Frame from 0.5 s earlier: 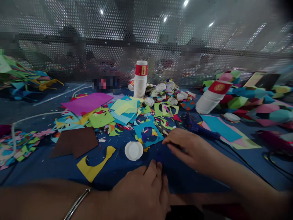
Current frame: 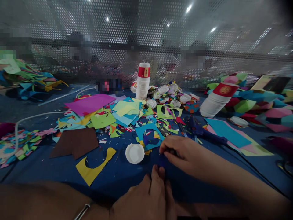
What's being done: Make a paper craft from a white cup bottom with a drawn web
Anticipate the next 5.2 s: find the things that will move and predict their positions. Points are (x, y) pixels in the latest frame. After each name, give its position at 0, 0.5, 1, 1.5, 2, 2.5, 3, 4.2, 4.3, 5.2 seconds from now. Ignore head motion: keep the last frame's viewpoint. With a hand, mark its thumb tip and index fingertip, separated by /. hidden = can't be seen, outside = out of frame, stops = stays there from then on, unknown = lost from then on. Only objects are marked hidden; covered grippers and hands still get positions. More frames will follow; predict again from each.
clear ballpoint pen: hidden hidden hidden hidden hidden hidden (191, 145) (185, 132) (185, 131) (212, 161)
small dark blue paper piece: (162, 161) (163, 161) (162, 159) (161, 158) (162, 159) (162, 141) (154, 126) (152, 126) (152, 126) (156, 132)
left hand: (149, 197)/(166, 186) (153, 196)/(168, 188) (170, 194)/(165, 180) (164, 186)/(164, 178) (164, 187)/(159, 187) (163, 148)/(162, 131) (159, 129)/(152, 123) (157, 128)/(151, 126) (158, 128)/(151, 126) (165, 137)/(153, 132)
right hand: (168, 153)/(163, 157) (165, 155)/(163, 157) (165, 156)/(162, 153) (165, 156)/(161, 153) (164, 157)/(159, 152) (164, 139)/(164, 137) (182, 129)/(183, 132) (180, 134)/(177, 135) (180, 132)/(177, 131) (178, 142)/(177, 143)

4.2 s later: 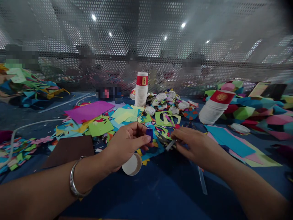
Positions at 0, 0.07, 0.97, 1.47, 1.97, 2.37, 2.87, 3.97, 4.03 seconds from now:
clear ballpoint pen: (184, 141) (184, 140) (210, 173) (210, 173) (212, 172) (208, 155) (188, 160) (179, 165) (179, 166)
small dark blue paper piece: (149, 134) (149, 134) (153, 141) (153, 142) (154, 143) (154, 144) (158, 149) (156, 163) (156, 164)
left hand: (154, 137)/(148, 135) (154, 137)/(148, 135) (161, 146)/(150, 140) (168, 150)/(152, 142) (167, 149)/(152, 143) (163, 148)/(151, 141) (161, 156)/(153, 144) (127, 182)/(136, 148) (126, 182)/(135, 150)
right hand: (179, 143)/(175, 144) (179, 140)/(176, 139) (175, 151)/(174, 152) (174, 152)/(172, 153) (177, 152)/(176, 153) (178, 137)/(175, 135) (164, 144)/(161, 143) (162, 158)/(160, 158) (163, 156)/(160, 157)

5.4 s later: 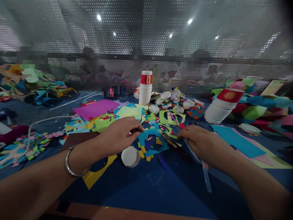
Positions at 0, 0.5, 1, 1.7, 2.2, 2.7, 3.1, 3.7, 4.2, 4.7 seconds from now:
clear ballpoint pen: (191, 150) (190, 147) (189, 149) (186, 145) stops
left hand: (139, 132)/(143, 133) (137, 123)/(136, 125) (138, 126)/(140, 128) (133, 120)/(135, 122) (118, 130)/(121, 132) (122, 127)/(127, 127) (127, 134)/(127, 130) (128, 121)/(129, 122) (133, 118)/(134, 119) (134, 114)/(132, 114)
right hand: (187, 137)/(178, 139) (188, 135)/(179, 137) (185, 134)/(179, 135) (184, 127)/(186, 131) (180, 128)/(183, 131) (178, 130)/(182, 133) (177, 130)/(181, 133) (175, 132)/(179, 137) (164, 133)/(166, 139) (178, 132)/(177, 136)

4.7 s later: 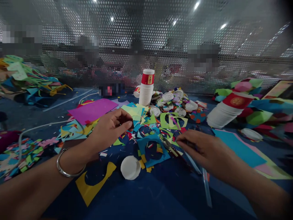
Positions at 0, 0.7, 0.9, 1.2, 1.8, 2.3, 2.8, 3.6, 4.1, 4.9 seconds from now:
small brown paper piece: hidden hidden (139, 137) (141, 138) (145, 141) (150, 146) (152, 149) (151, 149) (150, 149) (147, 143)
dark blue hot glue gun: (202, 139) (208, 147) (208, 146) (209, 151) (214, 165) (200, 171) (198, 173) (196, 174) (195, 175) (212, 153)
left hand: (133, 123)/(132, 122) (142, 138)/(144, 134) (142, 139)/(144, 135) (143, 142)/(147, 135) (146, 148)/(150, 136) (149, 154)/(154, 143) (150, 158)/(153, 145) (150, 157)/(151, 146) (149, 156)/(151, 146) (151, 147)/(146, 138)
right hand: (180, 143)/(179, 146) (215, 152)/(208, 138) (214, 152)/(209, 140) unknown

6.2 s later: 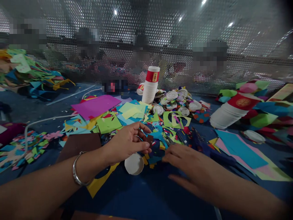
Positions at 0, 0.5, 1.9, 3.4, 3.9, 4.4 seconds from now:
small dark blue paper piece: (165, 157) (163, 148) (160, 151) (162, 147) stops
left hand: (153, 144)/(151, 134) (153, 149)/(152, 139) (162, 156)/(156, 147) (160, 155)/(155, 148) (158, 152)/(155, 149) (155, 151)/(160, 153)
right hand: (173, 175)/(163, 167) (164, 147)/(170, 151) (160, 147)/(166, 149) (160, 149)/(161, 150) (160, 149)/(161, 151) (165, 144)/(165, 146)

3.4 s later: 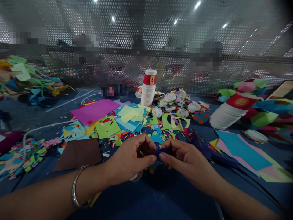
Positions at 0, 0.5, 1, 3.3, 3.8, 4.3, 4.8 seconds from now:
small dark blue paper piece: (160, 151) (160, 151) (160, 151) (145, 132) (147, 135) stops
small brown paper piece: hidden hidden hidden (149, 137) (153, 141) (154, 143) (154, 143)
dark blue hot glue gun: (205, 150) (205, 150) (205, 150) (211, 170) (194, 173) stops
left hand: (159, 159)/(154, 152) (157, 156)/(154, 153) (153, 156)/(159, 158) (149, 139)/(143, 138) (152, 143)/(146, 142) (153, 145)/(148, 143) (153, 145)/(148, 144)
right hand: (158, 153)/(160, 154) (159, 153)/(161, 155) (164, 148)/(164, 150) (193, 172)/(192, 158) (184, 176)/(180, 164) stops

